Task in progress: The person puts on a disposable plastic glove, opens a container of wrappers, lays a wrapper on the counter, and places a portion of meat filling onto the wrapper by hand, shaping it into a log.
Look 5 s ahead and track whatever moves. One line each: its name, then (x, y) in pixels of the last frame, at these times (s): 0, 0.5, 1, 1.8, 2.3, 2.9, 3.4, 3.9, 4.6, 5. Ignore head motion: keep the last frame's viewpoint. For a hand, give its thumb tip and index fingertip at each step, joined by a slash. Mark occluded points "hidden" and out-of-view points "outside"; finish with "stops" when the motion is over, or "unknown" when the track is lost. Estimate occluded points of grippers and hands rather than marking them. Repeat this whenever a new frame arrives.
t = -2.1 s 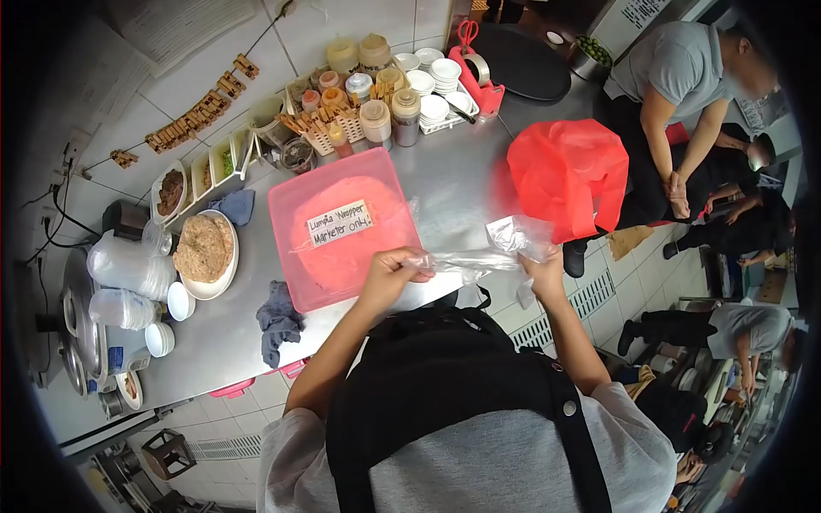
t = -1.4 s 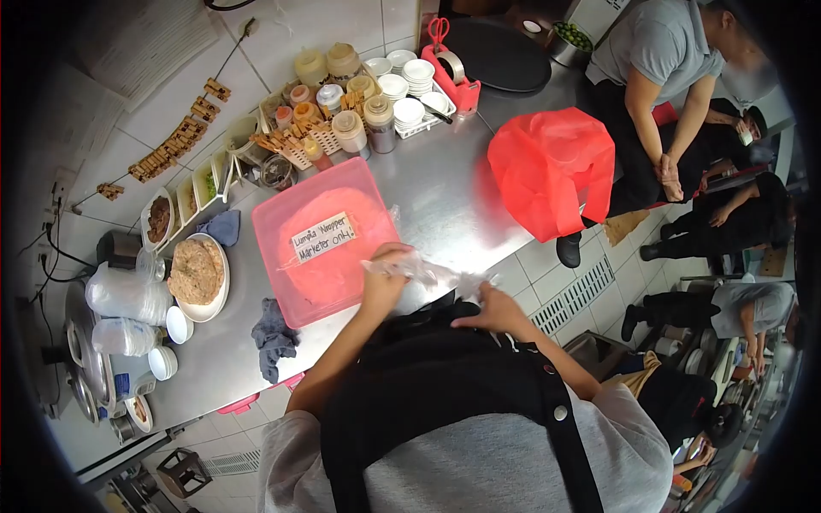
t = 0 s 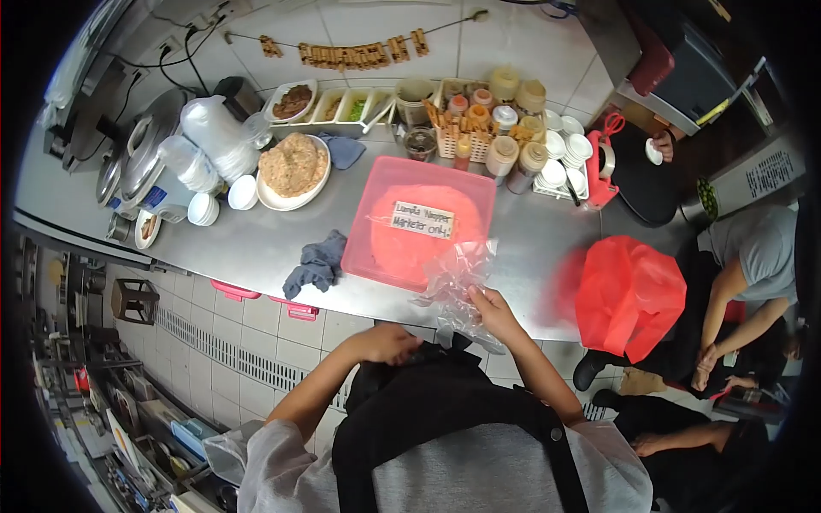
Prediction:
clear disposable plastic glove: (458, 290) (282, 248) (260, 267) (331, 235) (377, 245) (399, 255) (419, 261) (399, 229) (434, 281) (493, 302)
left hand: (423, 335)/(412, 351) (258, 227)/(263, 227) (261, 251)/(267, 248) (351, 288)/(356, 279) (372, 255)/(373, 259) (389, 287)/(383, 275) (400, 329)/(404, 305) (354, 228)/(362, 213) (401, 342)/(392, 334) (438, 353)/(438, 349)
right hand: (467, 285)/(457, 296) (331, 280)/(336, 273) (284, 235)/(280, 241) (354, 259)/(355, 281) (374, 279)/(378, 273) (431, 263)/(422, 243) (461, 265)/(438, 219) (391, 251)/(413, 227) (477, 286)/(475, 221) (533, 307)/(532, 265)

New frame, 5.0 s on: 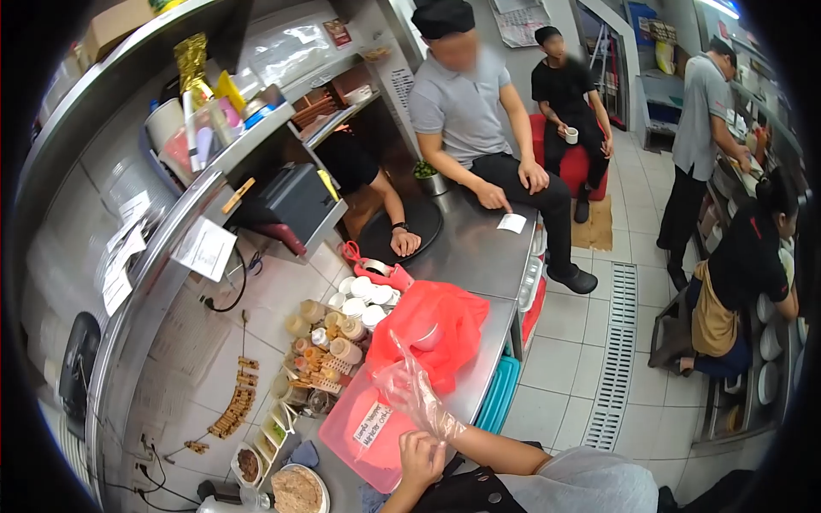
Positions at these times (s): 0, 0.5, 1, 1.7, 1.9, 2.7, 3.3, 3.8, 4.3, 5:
clear disposable plastic glove: (413, 392) (453, 367) (408, 415) (434, 424) (443, 409) (434, 406) (386, 430) (494, 445) (442, 478) (445, 422)
pink labeled container lid: (376, 426) (376, 426) (376, 426) (376, 426) (376, 426) (374, 434) (312, 447) (390, 459) (371, 455) (363, 442)
clear plastic container of wrappers: (380, 430) (380, 430) (380, 430) (380, 430) (380, 430) (382, 437) (377, 442) (359, 445) (297, 502) (371, 458)
left hand: (445, 441)/(437, 440) (475, 432)/(470, 431) (455, 478)/(441, 471) (384, 482)/(375, 483) (386, 483)/(379, 484) (400, 485)/(383, 491) (376, 481)/(376, 486) (354, 487)/(346, 489) outside (364, 504)/(355, 504)
right hand: (422, 365)/(403, 358) (461, 326)/(439, 315) (382, 398)/(377, 401) (403, 425)/(412, 409) (411, 408)/(420, 397) (404, 416)/(412, 400) (346, 437)/(352, 421) (476, 457)/(442, 446) (429, 478)/(398, 463) (413, 406)/(414, 414)

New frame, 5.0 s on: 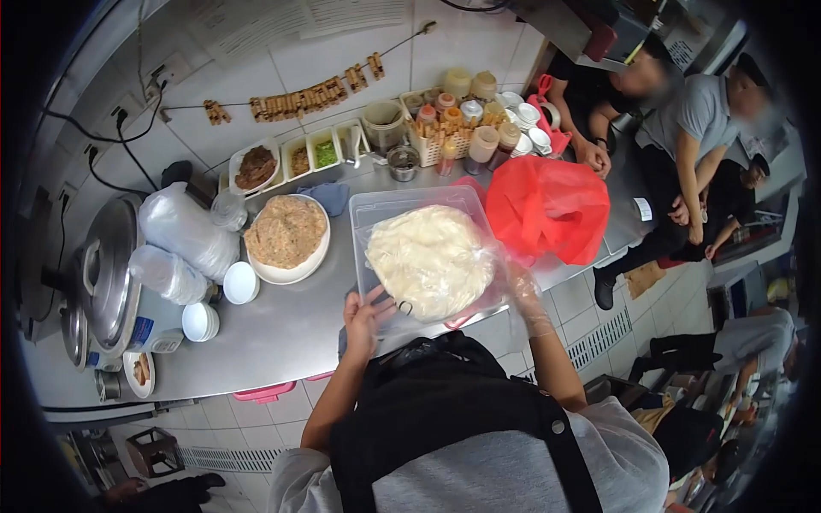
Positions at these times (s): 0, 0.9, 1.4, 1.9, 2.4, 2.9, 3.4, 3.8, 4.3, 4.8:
clear disposable plastic glove: (521, 289) (508, 292) (516, 289) (526, 284) (521, 280) (521, 282) (495, 295) (492, 290) (508, 273) (523, 275)
clear plastic container of wrappers: (427, 260) (445, 258) stops
left hand: (374, 303)/(364, 297) (477, 247)/(484, 243) (479, 243)/(482, 240) (475, 245)/(475, 241) (477, 244)/(477, 241) (495, 276)/(493, 256) (473, 265)/(471, 264) (483, 264)/(479, 263) (486, 267)/(476, 242) (455, 262)/(463, 234)
right hand: (513, 251)/(498, 256) (490, 272)/(492, 268) (498, 256)/(497, 256) (501, 247)/(508, 251) (502, 254)/(499, 260) (504, 254)/(505, 260) (470, 284)/(482, 267) (475, 262)/(481, 263) (490, 256)/(497, 247) (512, 248)/(514, 243)

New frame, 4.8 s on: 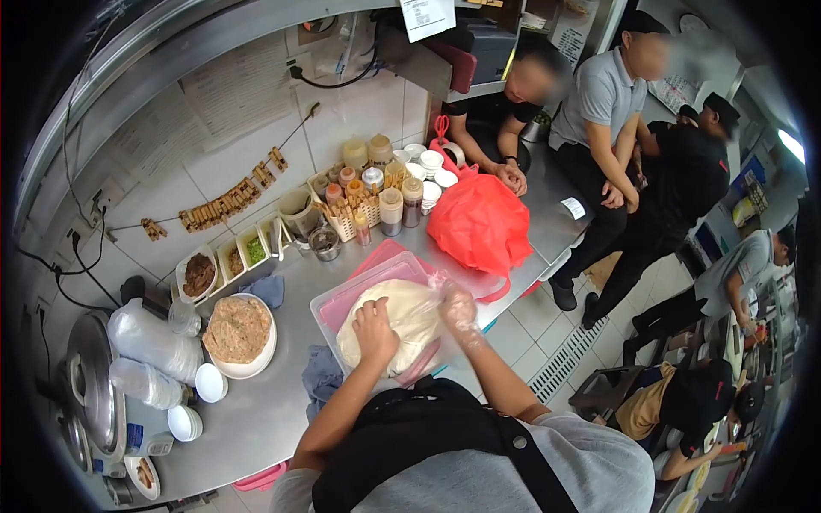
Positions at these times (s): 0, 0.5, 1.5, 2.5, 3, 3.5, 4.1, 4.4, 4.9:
clear disposable plastic glove: (459, 317) (444, 314) (450, 318) (431, 333) (365, 365) (295, 384) (297, 393) (296, 378) (295, 357)
thin round lumpia wrapper: hidden hidden (381, 316) (364, 340) (297, 378) (250, 415) (263, 405) (270, 415) (263, 420)
left hand: (388, 325)/(386, 298) (378, 349)/(386, 328) (410, 318)/(412, 311) (307, 331)/(354, 308) (278, 378)/(300, 359) (205, 413)/(226, 406) (269, 416)/(249, 403) (268, 433)/(265, 430) (236, 445)/(230, 437)
right hand: (441, 295)/(443, 290) (412, 298)/(414, 297) (425, 311)/(417, 296) (392, 331)/(388, 319) (331, 364)/(326, 340) (265, 382)/(264, 382) (272, 401)/(280, 388) (273, 390)/(280, 382) (268, 358)/(271, 347)

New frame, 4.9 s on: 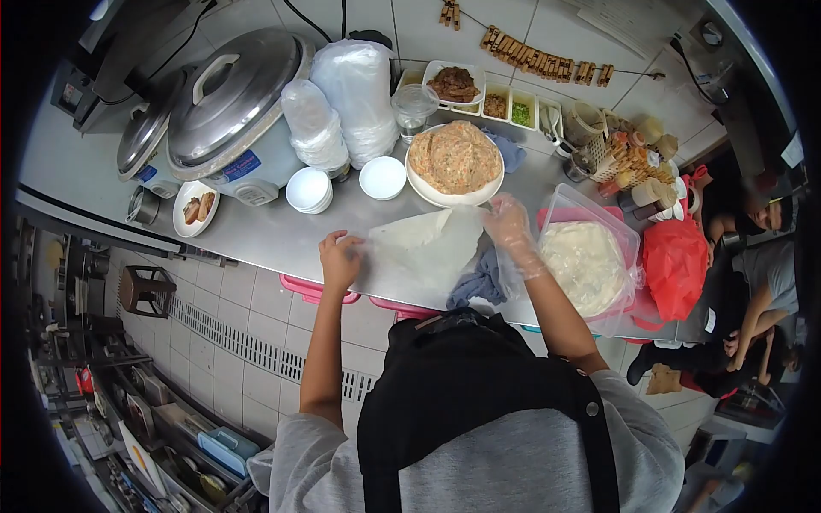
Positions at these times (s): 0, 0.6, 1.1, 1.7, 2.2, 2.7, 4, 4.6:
clear disposable plastic glove: (511, 228) (540, 234) (498, 251) (524, 240) (508, 257) (515, 273) (534, 253) (559, 240)
thin round lumpia wrapper: (421, 254) (433, 250) (447, 261) (460, 259) (451, 256) (451, 267) (455, 261) (451, 257)
crumpled blue-gray cloth: (482, 280) (518, 217) (532, 179) stops
left hand: (359, 252)/(364, 241) (457, 278)/(455, 263) (429, 241)/(437, 229) (446, 234)/(439, 222) (415, 258)/(398, 246) (460, 239)/(461, 216) (481, 262)/(481, 233) (538, 290)/(527, 288)
right hand: (484, 207)/(495, 202) (525, 213)/(521, 205) (472, 241)/(469, 232) (494, 232)/(502, 216) (488, 243)/(496, 231) (495, 252)/(507, 235) (554, 213)/(526, 200) (576, 195)/(572, 181)

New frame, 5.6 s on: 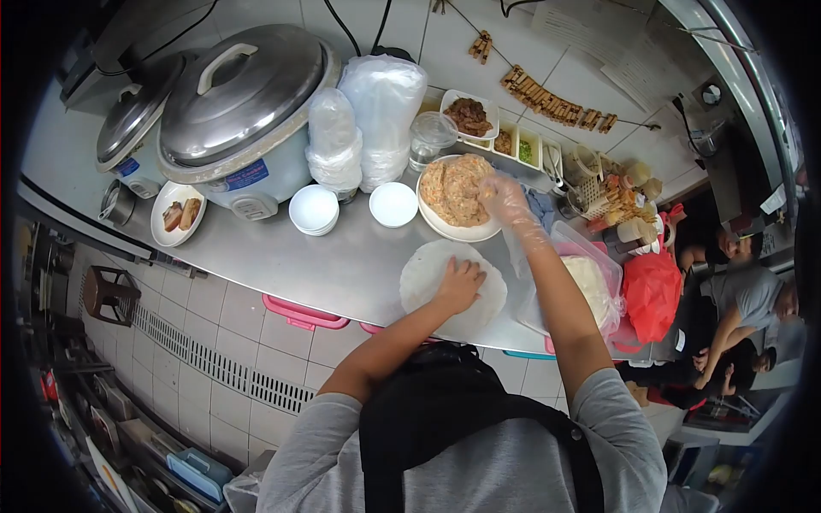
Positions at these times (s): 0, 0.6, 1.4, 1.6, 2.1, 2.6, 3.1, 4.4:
clear disposable plastic glove: (508, 205) (485, 211) (486, 225) (499, 219) (583, 273) (597, 300) (505, 310) (512, 280)
portion of meat filling: hidden hidden (469, 214) (483, 209) (579, 275) (596, 303) (493, 289) (446, 283)
left hand: (477, 295)/(484, 272) (434, 306)/(429, 277) (490, 320)/(502, 297) (474, 300)/(478, 276) (350, 304)/(341, 289) (418, 279)/(406, 264) (417, 286)/(410, 259) (493, 352)/(480, 345)
right hand: (484, 196)/(482, 186) (461, 205)/(467, 176) (466, 215)/(465, 210) (473, 204)/(474, 196) (550, 301)/(559, 259) (586, 318)/(582, 275) (484, 293)/(488, 282) (493, 259)/(496, 230)

